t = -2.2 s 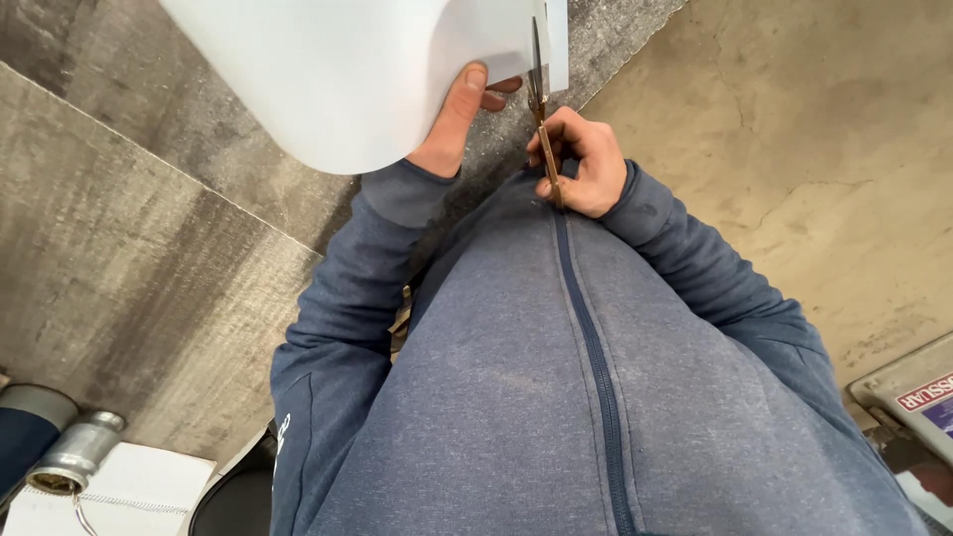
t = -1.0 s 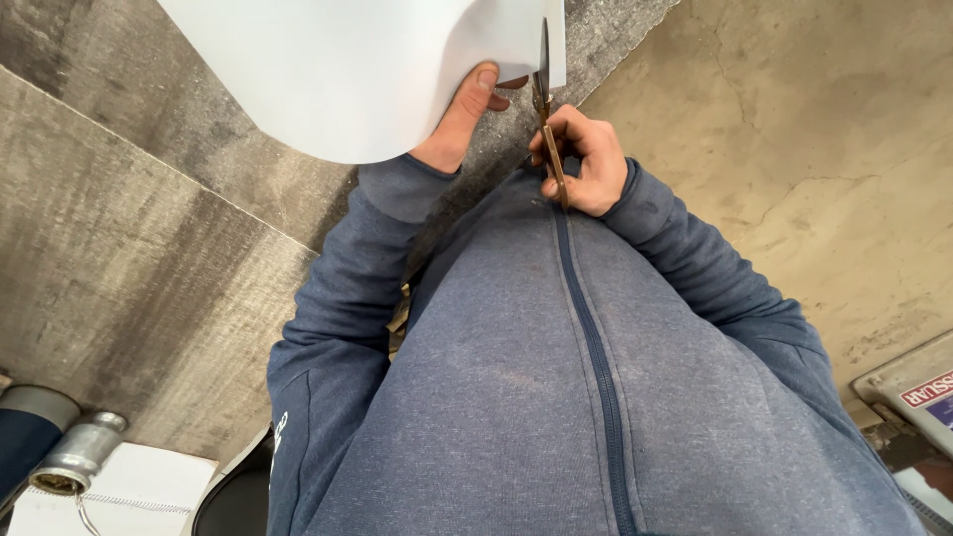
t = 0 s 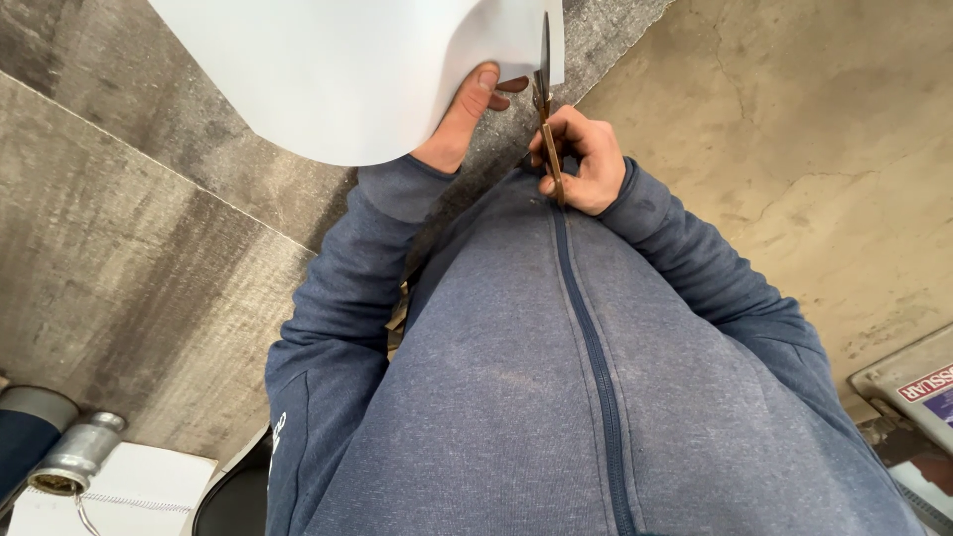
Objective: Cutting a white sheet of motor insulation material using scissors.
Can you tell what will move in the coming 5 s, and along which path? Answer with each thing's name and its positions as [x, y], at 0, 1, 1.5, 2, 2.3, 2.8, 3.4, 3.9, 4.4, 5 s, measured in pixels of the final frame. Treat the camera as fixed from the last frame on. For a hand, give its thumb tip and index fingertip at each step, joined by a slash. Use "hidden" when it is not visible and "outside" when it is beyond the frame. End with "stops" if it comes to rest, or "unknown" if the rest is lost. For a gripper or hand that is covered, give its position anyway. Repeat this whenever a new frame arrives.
white insulation sheet: [360, 54] [358, 58] [382, 67] [380, 67] [378, 67] [397, 80] [397, 83] [405, 88] [396, 93] [399, 124]
brass-handled scissors: [543, 110] [542, 103] [552, 114] [551, 112] [551, 106] [565, 95] [564, 90] [568, 90] [564, 83] [578, 76]
left hand: [487, 77]/[485, 29] [487, 78]/[490, 41] [507, 102]/[503, 58] [503, 98]/[497, 47] [504, 101]/[501, 52] [520, 124]/[526, 106] [520, 131]/[524, 113] [522, 141]/[525, 115] [518, 145]/[521, 118] [510, 162]/[499, 105]
right hand: [538, 186]/[540, 143] [534, 166]/[541, 150] [539, 174]/[541, 141] [541, 161]/[547, 146] [538, 160]/[543, 144] [541, 161]/[544, 138] [546, 156]/[542, 137] [546, 160]/[546, 135] [543, 156]/[544, 131] [542, 144]/[554, 116]

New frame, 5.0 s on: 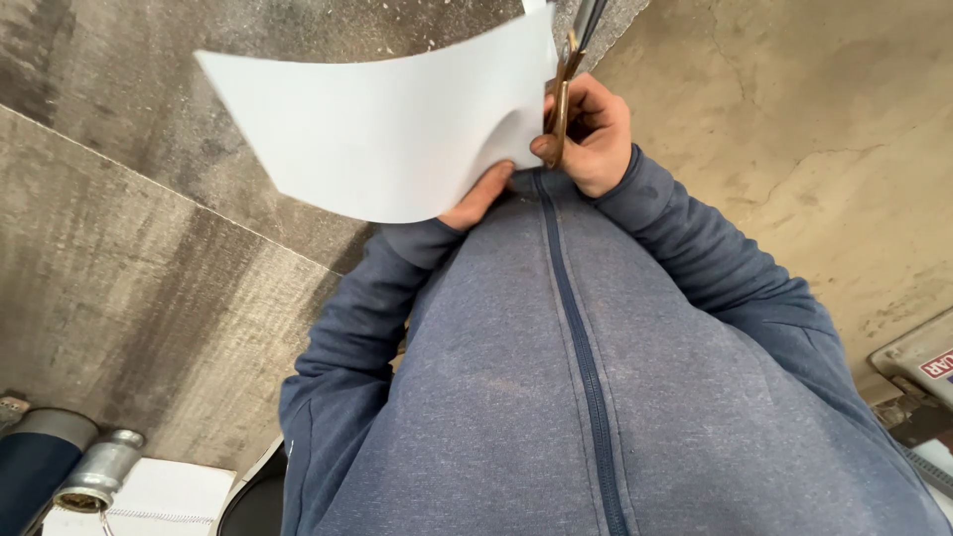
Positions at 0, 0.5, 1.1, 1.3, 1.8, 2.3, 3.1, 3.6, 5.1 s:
white insulation sheet: [390, 131] [394, 100] [297, 86] [282, 96] [323, 73] [301, 83] [299, 81] [306, 84] [337, 95]
brass-handled scissors: [567, 71] [566, 53] [527, 105] [526, 103] [527, 103] [527, 100] [528, 99] [527, 98] [536, 96]
left hand: [503, 162]/[489, 105] [489, 141]/[464, 82] [465, 78]/[457, 32] [471, 76]/[466, 34] [474, 75]/[472, 31] [477, 75]/[476, 32] [474, 78]/[472, 34] [472, 81]/[474, 38] [494, 108]/[498, 76]
right hand: [535, 142]/[545, 113] [531, 114]/[551, 94] [521, 182]/[524, 135] [522, 182]/[524, 135] [521, 181]/[525, 136] [525, 181]/[526, 134] [523, 173]/[528, 141] [521, 163]/[527, 144] [526, 160]/[531, 141]

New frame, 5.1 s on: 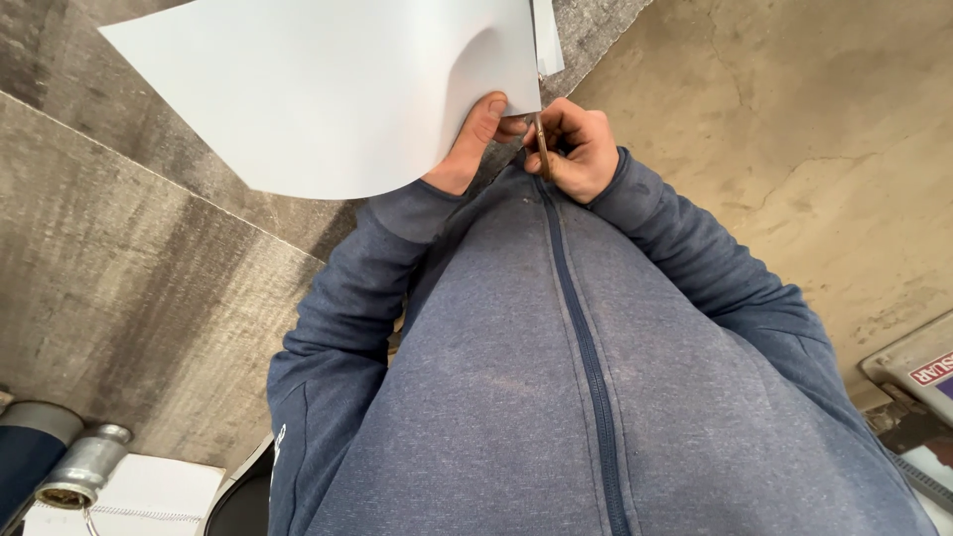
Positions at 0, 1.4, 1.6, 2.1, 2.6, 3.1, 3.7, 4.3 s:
white insulation sheet: [340, 86] [407, 84] [403, 91] [400, 90] [368, 104] [392, 90] [251, 96] [247, 99]
brass-handled scissors: [539, 92] [550, 77] [549, 72] [544, 67] [534, 75] [571, 39] [524, 102] [517, 103]
left hand: [497, 103]/[502, 71] [514, 134]/[505, 91] [518, 138]/[519, 112] [516, 136]/[519, 132] [478, 133]/[479, 119] [489, 166]/[482, 105] [431, 82]/[432, 48] [454, 76]/[467, 42]
right hand: [527, 156]/[532, 138] [529, 151]/[532, 131] [530, 150]/[533, 129] [532, 136]/[532, 126] [528, 144]/[530, 123] [524, 104]/[547, 84] [523, 167]/[527, 134] [511, 179]/[512, 137]

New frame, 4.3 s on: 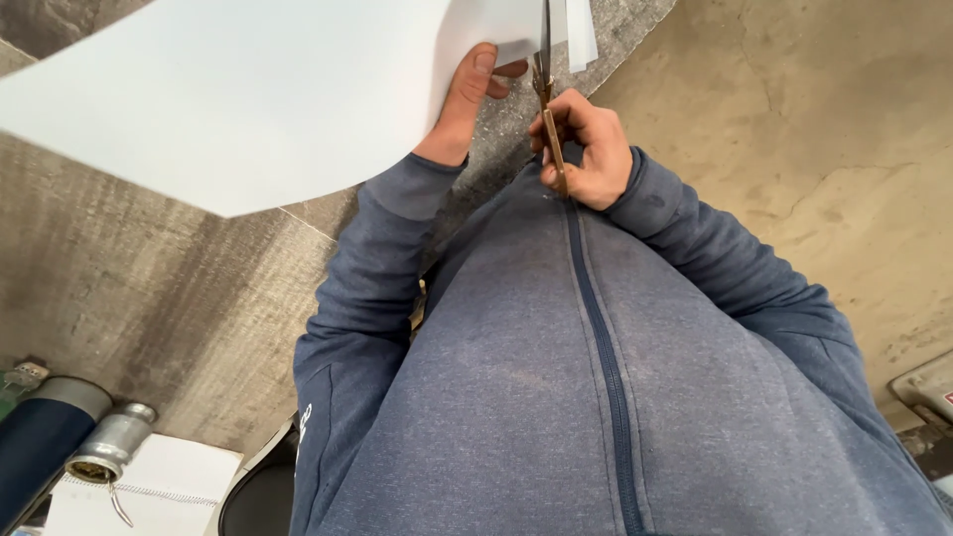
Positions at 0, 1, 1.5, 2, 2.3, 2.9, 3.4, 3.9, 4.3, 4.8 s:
white insulation sheet: [283, 82] [284, 85] [286, 71] [286, 74] [283, 80] [287, 77] [287, 75] [362, 76] [353, 81] [360, 81]
brass-handled scissors: [545, 92] [548, 87] [547, 89] [550, 92] [549, 91] [548, 89] [550, 87] [569, 87] stops
left hand: [484, 62]/[498, 30] [487, 60]/[500, 28] [486, 61]/[501, 28] [493, 69]/[503, 28] [492, 69]/[500, 27] [491, 67]/[504, 35] [493, 68]/[499, 39] [520, 98]/[520, 75] [518, 98]/[514, 67] [519, 103]/[506, 55]
right hand: [537, 169]/[539, 127] [540, 166]/[542, 125] [540, 168]/[542, 127] [545, 174]/[547, 133] [542, 172]/[546, 135] [543, 159]/[546, 139] [543, 158]/[551, 139] [551, 166]/[550, 127] [547, 157]/[553, 134] [550, 148]/[550, 132]

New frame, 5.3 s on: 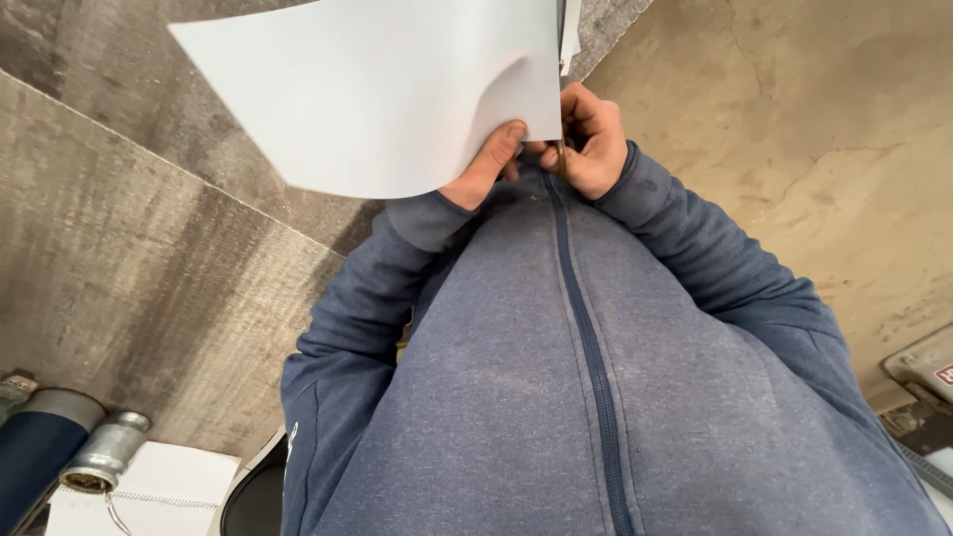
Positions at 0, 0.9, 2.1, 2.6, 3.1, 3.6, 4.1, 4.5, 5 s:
white insulation sheet: [381, 89] [394, 102] [329, 103] [284, 82] [291, 67] [251, 87] stops
brass-handled scissors: [563, 74] [570, 66] [553, 66] [520, 108] [529, 96] stops
left hand: [518, 128]/[517, 102] [526, 141]/[530, 124] [456, 108]/[448, 64] [471, 64]/[468, 28] [487, 62]/[483, 41] [488, 60]/[492, 37] stops
right hand: [544, 158]/[538, 124] [546, 132]/[546, 117] [539, 142]/[541, 118] [525, 184]/[523, 136] [529, 177]/[529, 129] [526, 174]/[526, 127] [527, 174]/[528, 126] [525, 172]/[529, 130] [522, 165]/[529, 135]

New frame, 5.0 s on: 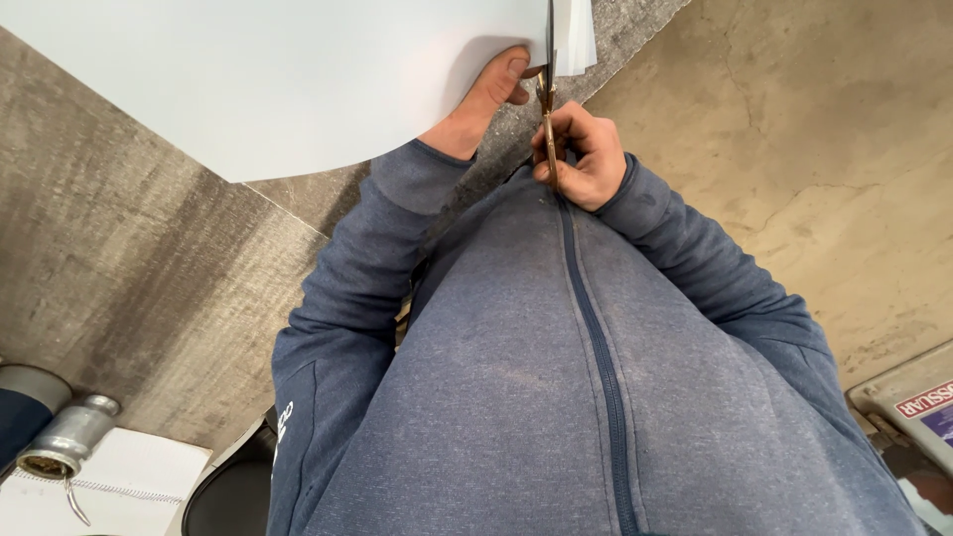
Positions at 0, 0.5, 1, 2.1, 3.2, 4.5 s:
white insulation sheet: [277, 63] [278, 71] [339, 71] [369, 86] [389, 86] [441, 120]
brass-handled scissors: [546, 97] [546, 98] [561, 99] [572, 86] [576, 85] [610, 88]
left hand: [515, 65]/[520, 44] [510, 70]/[518, 45] [533, 97]/[540, 81] [541, 125]/[548, 119] [544, 135]/[546, 132] [521, 170]/[518, 107]
right hand: [534, 169]/[542, 141] [536, 166]/[542, 144] [545, 167]/[553, 138] [546, 155]/[551, 129] [551, 150]/[548, 131] [560, 144]/[582, 121]

